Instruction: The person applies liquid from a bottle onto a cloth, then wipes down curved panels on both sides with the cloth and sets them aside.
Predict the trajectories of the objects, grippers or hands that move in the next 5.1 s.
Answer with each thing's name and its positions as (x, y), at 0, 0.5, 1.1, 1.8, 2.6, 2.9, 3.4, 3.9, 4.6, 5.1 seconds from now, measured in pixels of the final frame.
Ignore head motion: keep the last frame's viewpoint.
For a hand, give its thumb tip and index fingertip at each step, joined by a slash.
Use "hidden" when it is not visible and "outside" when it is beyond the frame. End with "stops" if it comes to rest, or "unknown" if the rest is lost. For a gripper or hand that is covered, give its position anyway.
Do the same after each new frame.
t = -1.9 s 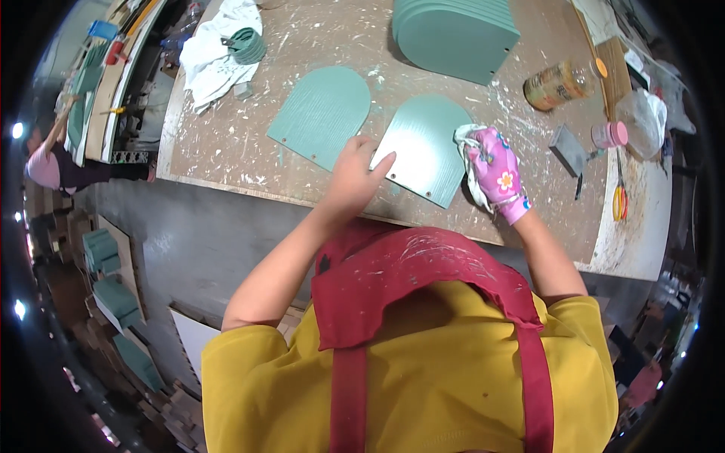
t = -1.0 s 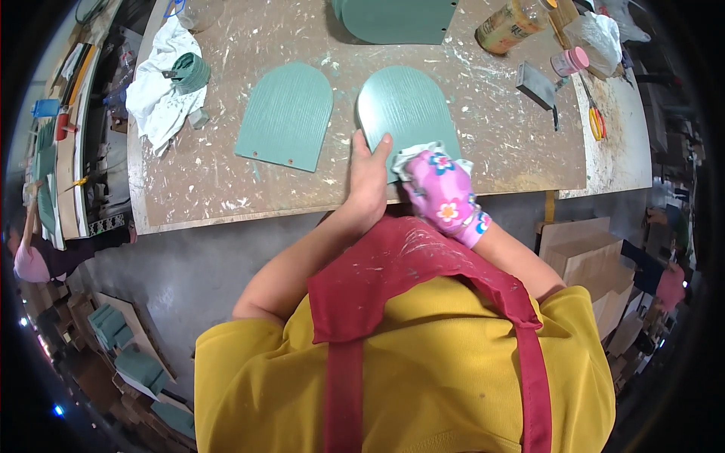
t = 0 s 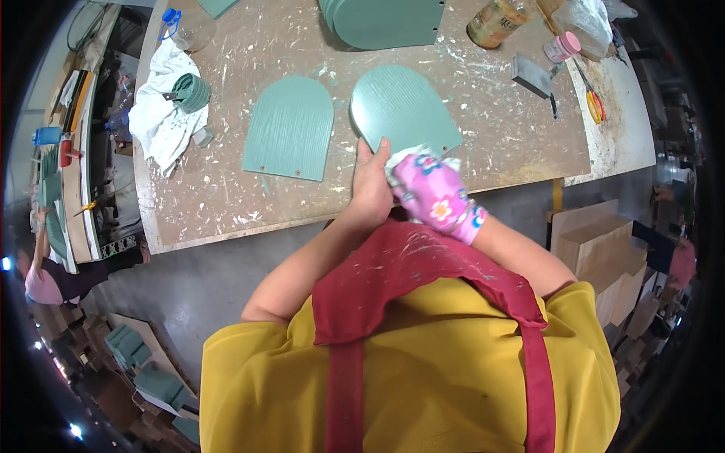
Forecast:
white wiping cloth: (406, 165) (447, 188) (468, 117) (395, 81) (480, 99) (478, 105) (508, 106) (429, 134) (441, 149) (372, 164)
green arched panel: (402, 117) (403, 121) (409, 129) (412, 139) (425, 140) (422, 96) (414, 128) (403, 126) (286, 117) (293, 127)
left hand: (388, 139)/(382, 131) (383, 136)/(374, 121) (385, 147)/(378, 129) (391, 148)/(390, 134) (396, 147)/(386, 122) (399, 137)/(405, 98) (413, 181)/(434, 159) (408, 181)/(410, 134) (230, 118)/(245, 122) (263, 139)/(247, 131)
right hand: (397, 187)/(397, 175) (443, 186)/(442, 176) (471, 112)/(468, 98) (384, 78)/(381, 72) (479, 76)/(475, 67) (476, 81)/(470, 77) (503, 88)/(499, 80) (448, 132)/(438, 111) (434, 129)/(426, 116) (350, 145)/(344, 138)

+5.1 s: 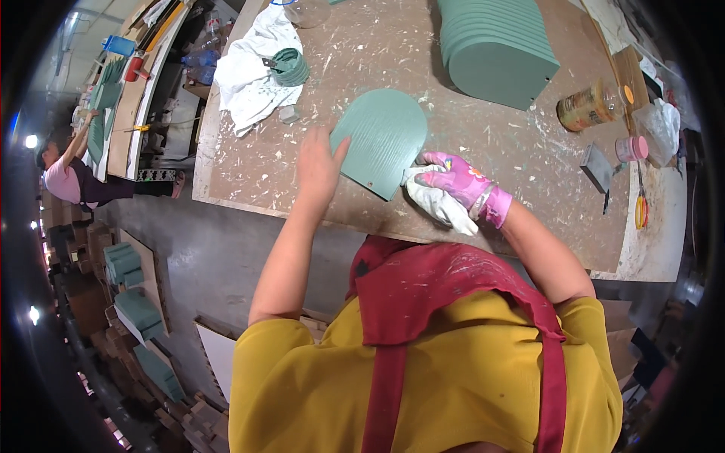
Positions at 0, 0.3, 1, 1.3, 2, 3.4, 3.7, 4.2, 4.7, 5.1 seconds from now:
white wiping cloth: (437, 200) (439, 137) (384, 192) (542, 138) (539, 172) (494, 170) (508, 171) (514, 197) (513, 201) (499, 204)
green arched panel: (501, 75) (501, 75) (501, 75) (501, 75) (498, 172) (497, 192) (495, 189) (491, 184) (497, 184) (505, 177)
left hand: (347, 140)/(333, 126) (384, 97)/(385, 75) (391, 105)/(395, 90) (453, 84)/(445, 79) (468, 134)/(465, 128) (469, 148)/(475, 134) (471, 146)/(475, 136) (470, 148)/(474, 138) (500, 160)/(511, 140) (500, 159)/(511, 137)
right hand: (425, 178)/(420, 167) (433, 120)/(437, 117) (391, 201)/(389, 186) (549, 114)/(560, 99) (537, 171)/(535, 155) (488, 154)/(490, 146) (501, 151)/(503, 143) (513, 169)/(515, 160) (492, 218)/(494, 205) (471, 232)/(469, 214)

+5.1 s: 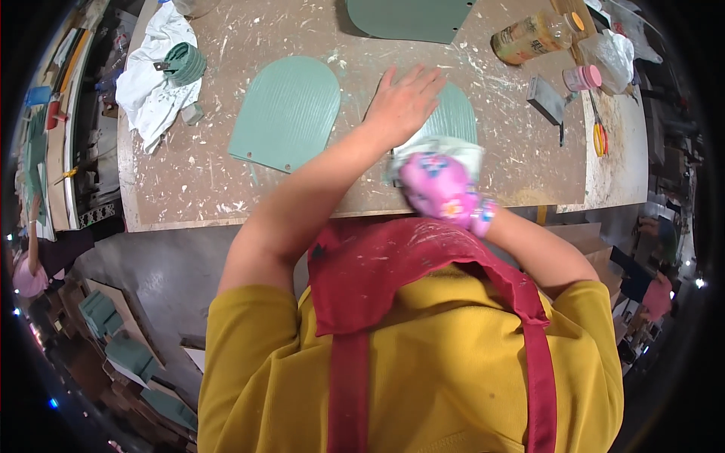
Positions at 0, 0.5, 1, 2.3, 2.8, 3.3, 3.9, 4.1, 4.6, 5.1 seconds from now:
white wiping cloth: (439, 154) (437, 163) (507, 178) (533, 136) (536, 139) (525, 136) (474, 167) (402, 158) (403, 159) (422, 150)
green arched panel: (439, 125) (434, 128) (437, 140) (453, 142) (453, 142) (453, 142) (431, 142) (441, 130) stops
plastic bottle with orange cap: (535, 37) (535, 37) (535, 37) (492, 72) (490, 87) (514, 74) (515, 57) stops
left hand: (432, 105)/(440, 80) (433, 102)/(441, 78) (447, 107)/(454, 83) (469, 85)/(509, 65) (467, 93)/(509, 78) (493, 79)/(521, 55) (448, 105)/(459, 73) (432, 109)/(449, 90) (440, 109)/(454, 90) (440, 110)/(457, 91)
right hand: (415, 191)/(408, 172) (410, 196)/(407, 186) (510, 149)/(497, 140) (544, 132)/(536, 107) (552, 145)/(538, 124) (554, 133)/(537, 113) (479, 168)/(476, 141) (402, 191)/(395, 174) (396, 167)/(402, 153) (410, 172)/(416, 156)

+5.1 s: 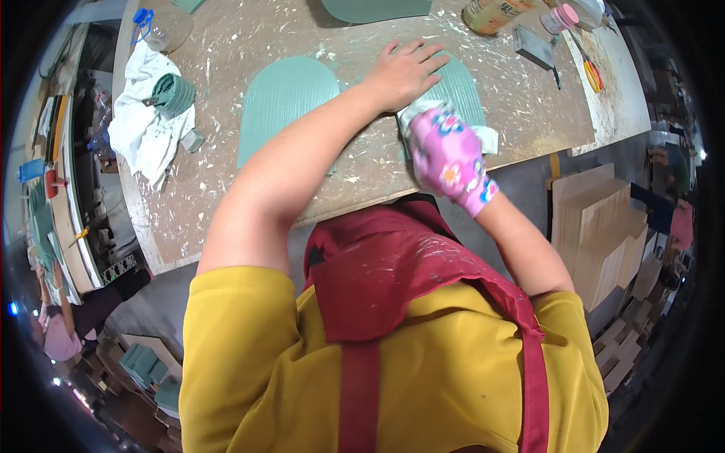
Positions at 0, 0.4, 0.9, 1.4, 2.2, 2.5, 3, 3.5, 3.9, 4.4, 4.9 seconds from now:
white wiping cloth: (431, 121) (446, 128) (444, 159) (442, 160) (444, 155) (433, 144) (461, 153) (519, 144) (527, 106) (385, 74) (393, 104)
green arched panel: (447, 99) (449, 97) (442, 106) (443, 106) (445, 105) (445, 114) (446, 110) (450, 110) (437, 96) (425, 98) (428, 90)
right hand: (425, 145)/(426, 128) (415, 148)/(415, 138) (415, 185)/(415, 174) (411, 179)/(414, 168) (415, 178)/(413, 164) (426, 170)/(428, 155) (442, 160)/(445, 146) (520, 127)/(521, 117) (528, 94)/(521, 81) (396, 129)/(380, 126) (404, 132)/(396, 132)

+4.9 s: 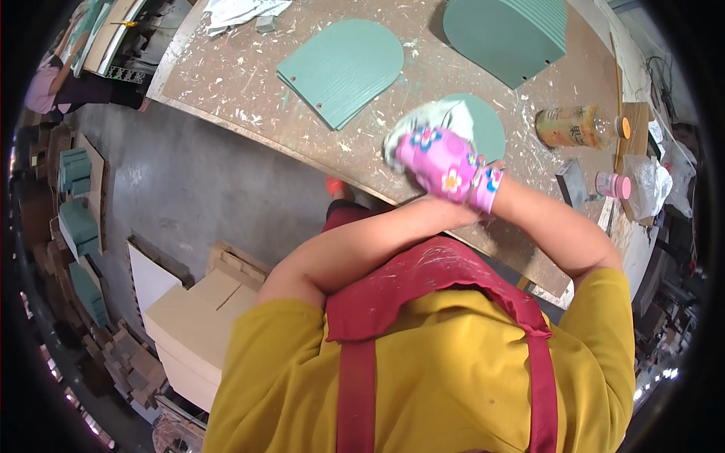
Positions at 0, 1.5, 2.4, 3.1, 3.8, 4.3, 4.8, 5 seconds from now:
white wiping cloth: (428, 125) (487, 112) (460, 110) (503, 179) (488, 211) (510, 148) (496, 126) (511, 141)
green arched panel: (462, 138) (449, 147) (446, 143) (459, 117) (454, 141) (439, 141) (437, 138) (361, 32)
left hand: (489, 219)/(504, 185) (409, 162)/(404, 145) (391, 160)/(388, 140) (401, 151)/(416, 123) (414, 138)/(420, 122) (407, 148)/(407, 129) (395, 137)/(394, 113) (320, 81)/(322, 44)
right hand: (417, 151)/(412, 146) (468, 95)/(470, 89) (438, 111)/(442, 106) (520, 147)/(503, 141) (507, 171)/(498, 168) (485, 147)/(485, 133) (500, 111)/(506, 106) (518, 127)/(517, 120)

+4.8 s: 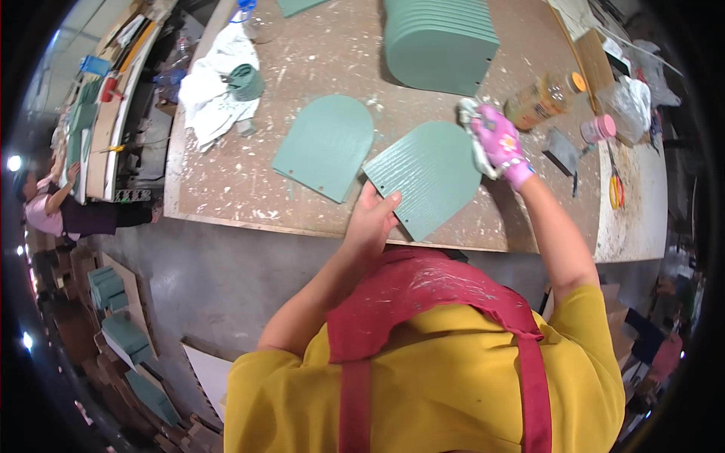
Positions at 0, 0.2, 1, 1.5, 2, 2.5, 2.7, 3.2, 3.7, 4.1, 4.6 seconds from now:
white wiping cloth: (476, 136) (493, 144) (411, 161) (361, 123) (367, 172) (527, 186) (538, 198) (512, 169) (511, 171) (516, 174) (575, 150)
green arched panel: (427, 178) (330, 122) (329, 143) (328, 140) (312, 139) (316, 133) stops
plastic bottle with orange cap: (543, 100) (543, 100) (543, 100) (543, 100) (543, 100) (539, 99) (559, 102) (486, 142) (448, 129) (462, 125) (567, 76)
left hand: (393, 190)/(386, 167) (314, 171)/(303, 137) (305, 114)/(293, 95) (310, 127)/(297, 117) (288, 132)/(276, 118) (522, 114)/(511, 59) (545, 124)/(539, 81) (451, 158)/(476, 119) (432, 134)/(461, 106) (445, 128)/(466, 111) (563, 96)/(559, 61)
right hand: (473, 121)/(477, 113) (493, 129)/(491, 120) (396, 141)/(397, 132) (363, 147)/(361, 139) (356, 149)/(362, 135) (545, 173)/(527, 159) (562, 194)/(550, 177) (525, 164)/(522, 138) (528, 179)/(516, 139) (532, 175)/(519, 146) (594, 170)/(586, 153)

